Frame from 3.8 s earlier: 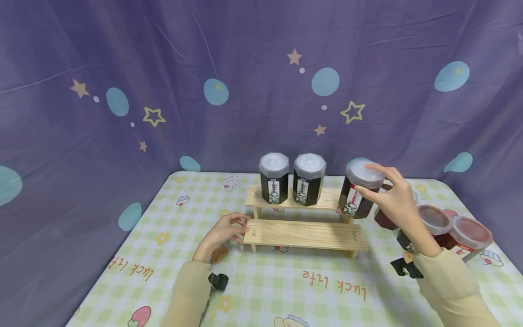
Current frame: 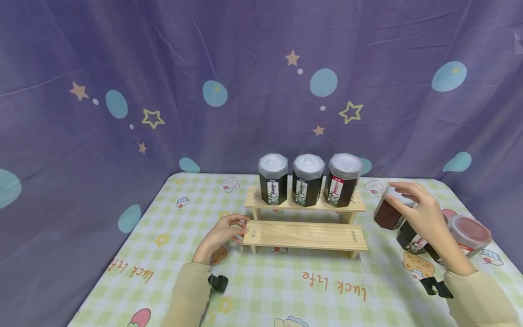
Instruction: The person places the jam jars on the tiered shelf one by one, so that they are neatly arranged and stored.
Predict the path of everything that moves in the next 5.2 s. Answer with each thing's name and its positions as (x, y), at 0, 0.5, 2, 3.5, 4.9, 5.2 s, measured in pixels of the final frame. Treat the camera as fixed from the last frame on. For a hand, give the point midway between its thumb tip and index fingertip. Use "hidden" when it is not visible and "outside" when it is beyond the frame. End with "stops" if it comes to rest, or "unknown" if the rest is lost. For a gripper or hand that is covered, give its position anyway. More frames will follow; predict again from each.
red jam jar with reddish lid: (464, 240) (464, 240) (459, 241) (456, 241) (450, 250) (441, 247)
right hand: (382, 190) (404, 203) (457, 224) (455, 228) (453, 236) (439, 233)

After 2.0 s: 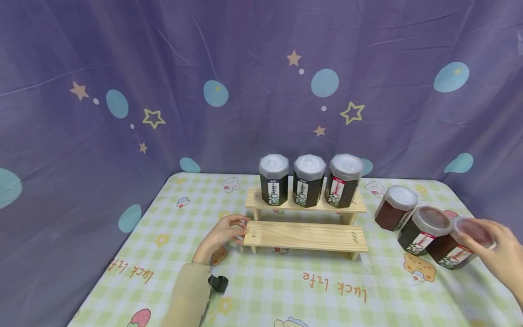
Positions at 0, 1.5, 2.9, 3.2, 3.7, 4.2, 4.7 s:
red jam jar with reddish lid: (461, 243) (458, 243) (452, 252) (443, 249) (421, 242) (394, 235) (365, 229)
right hand: (458, 225) (457, 230) (455, 238) (441, 235) (416, 230) (387, 224) (360, 218)

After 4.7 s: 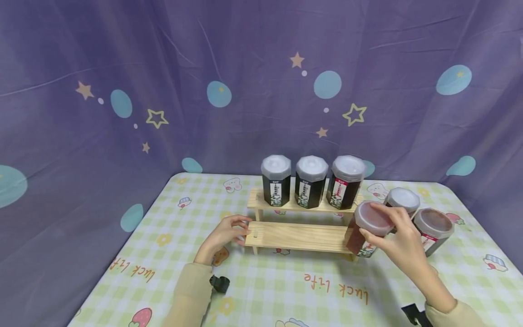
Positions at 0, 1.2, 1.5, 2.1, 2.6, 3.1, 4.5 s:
red jam jar with reddish lid: (368, 230) (326, 222) (315, 221) (294, 220) (281, 220) (274, 220) (272, 220)
right hand: (362, 219) (315, 211) (304, 210) (284, 209) (269, 209) (261, 210) (269, 212)

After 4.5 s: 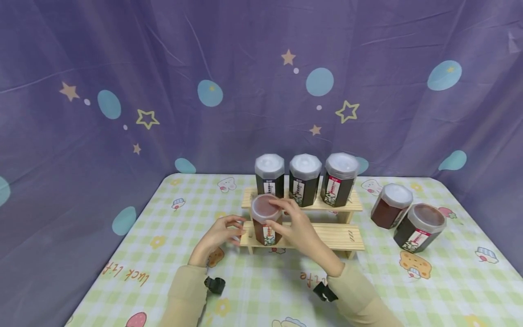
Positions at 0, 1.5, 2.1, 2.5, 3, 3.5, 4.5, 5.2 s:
right hand: (262, 212) (331, 213) (360, 212) (378, 211) (396, 212) (411, 212) (416, 215) (415, 216)

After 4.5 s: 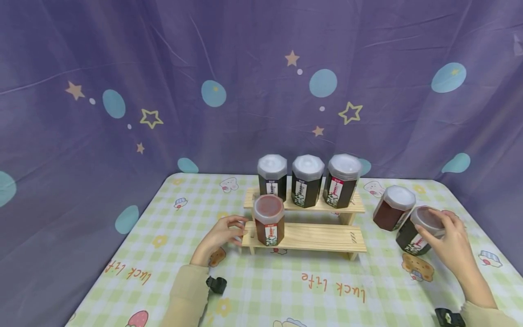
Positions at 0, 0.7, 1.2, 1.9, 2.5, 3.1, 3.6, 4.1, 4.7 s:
dark jam jar with brownish lid: (421, 231) (421, 231) (421, 232) (416, 234) (412, 235) (398, 232) (383, 229) (365, 226) (346, 224)
right hand: (419, 217) (418, 218) (417, 219) (413, 221) (407, 222) (393, 220) (377, 216) (359, 213) (338, 212)

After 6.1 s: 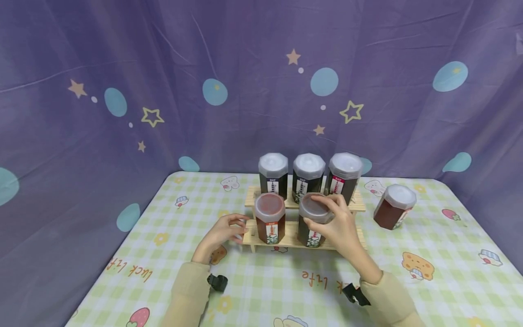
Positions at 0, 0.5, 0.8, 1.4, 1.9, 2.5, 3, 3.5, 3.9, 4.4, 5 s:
right hand: (303, 209) (296, 210) (294, 210) (294, 212) (293, 212) (295, 213) (307, 215) (325, 213) (341, 210) (359, 206) (378, 199)

